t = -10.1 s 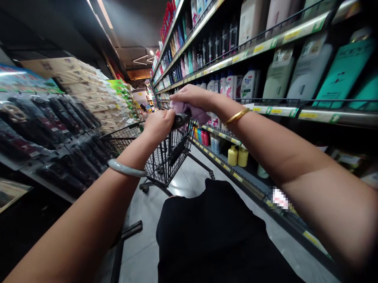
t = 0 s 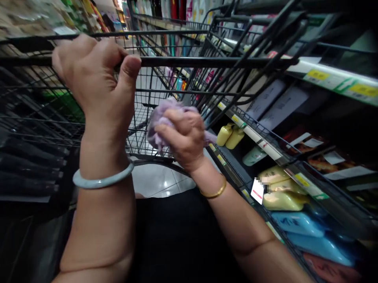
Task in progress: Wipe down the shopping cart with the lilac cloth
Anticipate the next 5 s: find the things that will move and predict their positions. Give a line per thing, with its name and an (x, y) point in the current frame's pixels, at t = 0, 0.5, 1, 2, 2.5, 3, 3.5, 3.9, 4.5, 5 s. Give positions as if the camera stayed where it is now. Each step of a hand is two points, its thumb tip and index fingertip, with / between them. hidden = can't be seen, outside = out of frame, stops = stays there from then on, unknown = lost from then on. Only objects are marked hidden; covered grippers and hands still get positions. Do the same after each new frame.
lilac cloth: (168, 122) (170, 119) (163, 132) (125, 85) (106, 83) (115, 93) (130, 106) (160, 114) (152, 117) (150, 114)
black wire shopping cart: (151, 106) (113, 109) (118, 99) stops
left hand: (142, 66)/(129, 68) (138, 53)/(138, 62) unknown
right hand: (165, 126)/(158, 123) (172, 124)/(159, 119) (176, 88)/(176, 26) (182, 85)/(176, 55) (183, 87)/(173, 57) (183, 89)/(172, 60) (183, 87)/(175, 64) (183, 88)/(180, 65) (178, 98)/(185, 67) (170, 107)/(171, 68)

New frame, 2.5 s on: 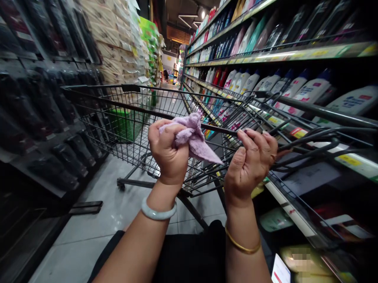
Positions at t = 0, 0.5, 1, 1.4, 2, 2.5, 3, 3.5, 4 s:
lilac cloth: (190, 135) (187, 138) (190, 147) (209, 157) (199, 156) (194, 151) (191, 154) (183, 148) (168, 144)
left hand: (189, 133)/(190, 134) (179, 137)/(181, 136) (180, 143)/(182, 142) (203, 161)/(205, 160) (189, 156)/(192, 154) (197, 166)/(200, 156) (192, 162)/(193, 151) (178, 154)/(180, 146) (165, 146)/(163, 140)
right hand: (242, 151)/(239, 133) (241, 152)/(237, 133) (241, 151)/(236, 134) (239, 150)/(239, 134) (226, 150)/(238, 132) (216, 153)/(227, 131) (208, 152)/(209, 135) stops

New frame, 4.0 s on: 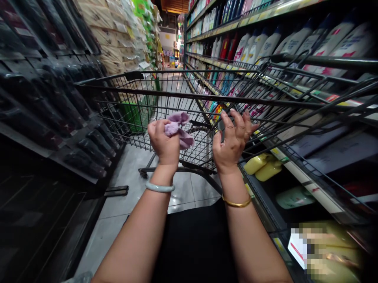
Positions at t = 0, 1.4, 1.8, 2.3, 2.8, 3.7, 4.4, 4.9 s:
lilac cloth: (178, 128) (194, 131) (223, 126) (200, 137) (185, 148) (197, 140) (201, 130) (193, 134)
left hand: (175, 130)/(173, 124) (186, 117)/(194, 117) (175, 123)/(169, 120) (175, 125)/(177, 120) (178, 126)/(179, 122) (177, 129)/(179, 124) (177, 129)/(177, 122) (199, 138)/(193, 117)
right hand: (220, 134)/(220, 115) (199, 141)/(195, 115) (224, 126)/(228, 114) (199, 140)/(193, 138) (181, 155)/(179, 157) (203, 146)/(192, 141) (206, 130)/(202, 119) (193, 130)/(193, 121)

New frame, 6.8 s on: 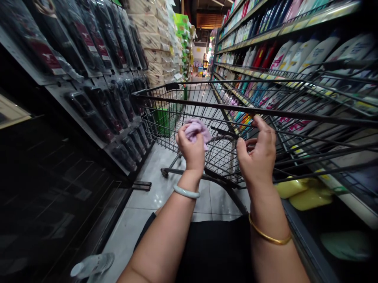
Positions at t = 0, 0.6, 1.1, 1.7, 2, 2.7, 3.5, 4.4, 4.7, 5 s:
lilac cloth: (197, 132) (208, 125) (223, 129) (217, 129) (201, 128) (243, 119) (208, 92) (183, 115) (225, 125) (199, 120)
left hand: (196, 134)/(189, 126) (213, 131)/(205, 121) (223, 137)/(220, 127) (218, 137)/(219, 128) (204, 133)/(197, 124) (249, 132)/(251, 118) (215, 109)/(217, 93) (189, 125)/(184, 112) (224, 138)/(230, 128) (204, 130)/(203, 121)
right hand: (240, 140)/(253, 116) (242, 140)/(241, 124) (243, 139)/(241, 124) (250, 140)/(252, 122) (247, 139)/(251, 123) (246, 139)/(248, 126) stops

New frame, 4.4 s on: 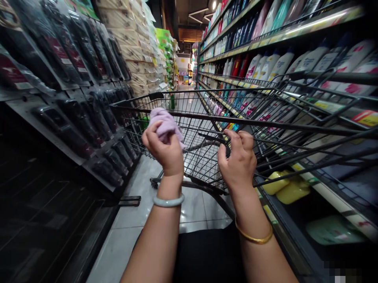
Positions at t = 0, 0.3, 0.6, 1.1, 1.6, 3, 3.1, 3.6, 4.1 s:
lilac cloth: (165, 126) (206, 133) (182, 129) (181, 135) (207, 142) (206, 163) (200, 175) (204, 182) (209, 171)
left hand: (172, 135)/(165, 124) (207, 145)/(210, 136) (187, 138)/(185, 131) (182, 142)/(176, 132) (187, 128)/(205, 121) (193, 135)/(194, 134) (194, 135)/(194, 133) (193, 130)/(193, 136) (191, 131)/(194, 137)
right hand: (225, 146)/(224, 132) (225, 145)/(226, 132) (225, 145)/(226, 131) (227, 146)/(227, 130) (206, 151)/(224, 127) (206, 172)/(198, 168) (203, 178)/(197, 178) (210, 182)/(203, 181) (213, 175)/(206, 174)

